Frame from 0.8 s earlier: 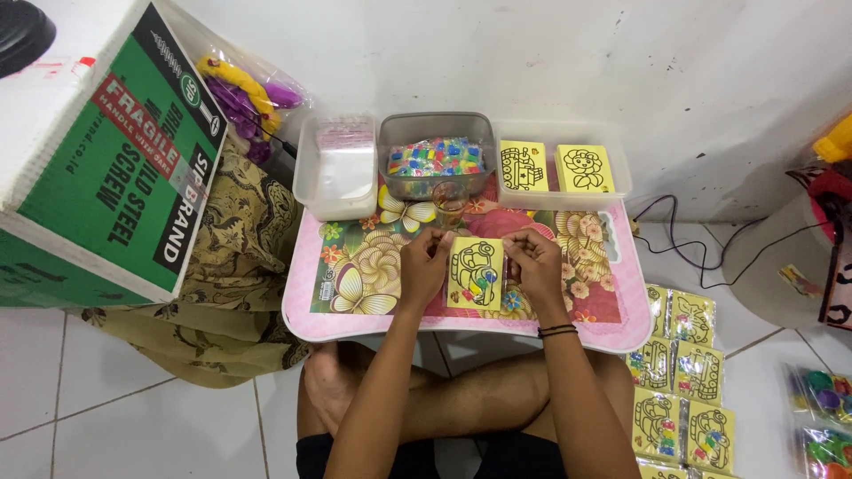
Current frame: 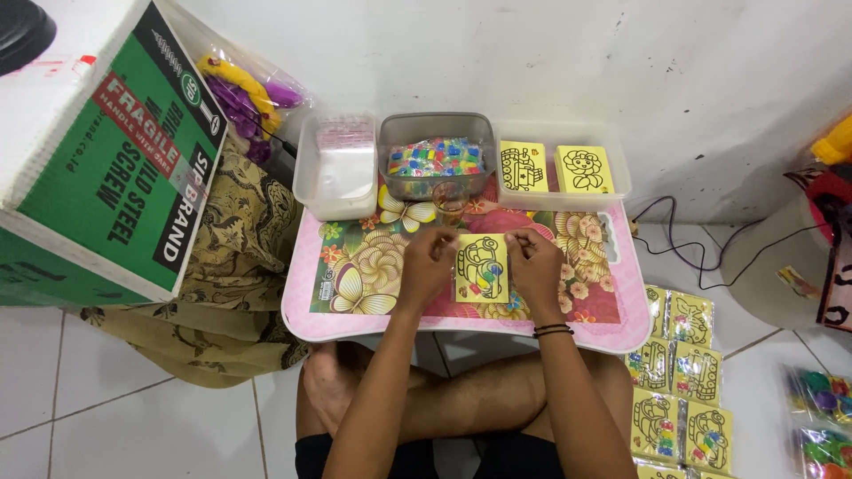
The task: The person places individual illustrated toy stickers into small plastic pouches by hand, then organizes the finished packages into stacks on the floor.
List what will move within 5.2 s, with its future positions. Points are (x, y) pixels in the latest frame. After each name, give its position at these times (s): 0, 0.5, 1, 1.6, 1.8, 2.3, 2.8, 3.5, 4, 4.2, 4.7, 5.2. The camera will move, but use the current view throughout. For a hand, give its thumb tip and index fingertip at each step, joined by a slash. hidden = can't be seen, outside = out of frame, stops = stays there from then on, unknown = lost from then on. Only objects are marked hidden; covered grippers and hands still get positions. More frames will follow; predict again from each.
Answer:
yellow car picture card in clear pouch: (481, 267) (480, 269) (474, 270) (477, 270) (475, 269) (475, 271) (484, 265) (488, 262) (487, 261) (484, 257) (504, 246) (631, 277)
left hand: (455, 244)/(457, 236) (465, 250)/(469, 248) (469, 255)/(471, 247) (472, 255)/(475, 234) (475, 257)/(474, 234) (476, 258)/(475, 234) (478, 259)/(475, 232) (467, 248)/(467, 224) (465, 250)/(452, 214) (463, 248)/(451, 214) (465, 255)/(469, 242) (464, 264)/(471, 256)
right hand: (511, 237)/(506, 235) (504, 239)/(502, 234) (480, 247)/(477, 242) (484, 244)/(479, 233) (478, 251)/(480, 227) (479, 252)/(480, 229) (496, 242)/(498, 228) (516, 240)/(521, 221) (514, 236)/(527, 221) (509, 243)/(523, 221) (532, 237)/(546, 223) (662, 271)/(675, 265)

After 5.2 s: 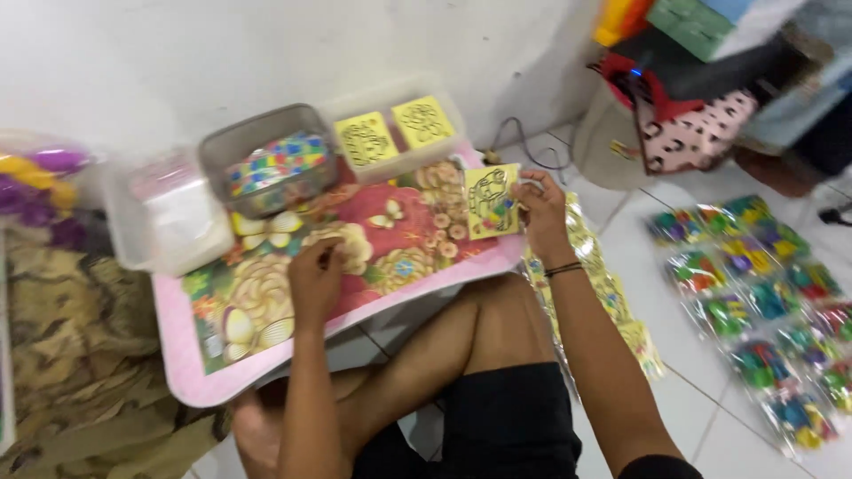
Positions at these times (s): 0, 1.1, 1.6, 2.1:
yellow car picture card in clear pouch: (493, 201) (605, 272) (569, 310) (557, 305)
right hand: (512, 186)/(522, 176) (630, 261)/(636, 259) (585, 295)/(588, 293) (541, 315)/(556, 288)

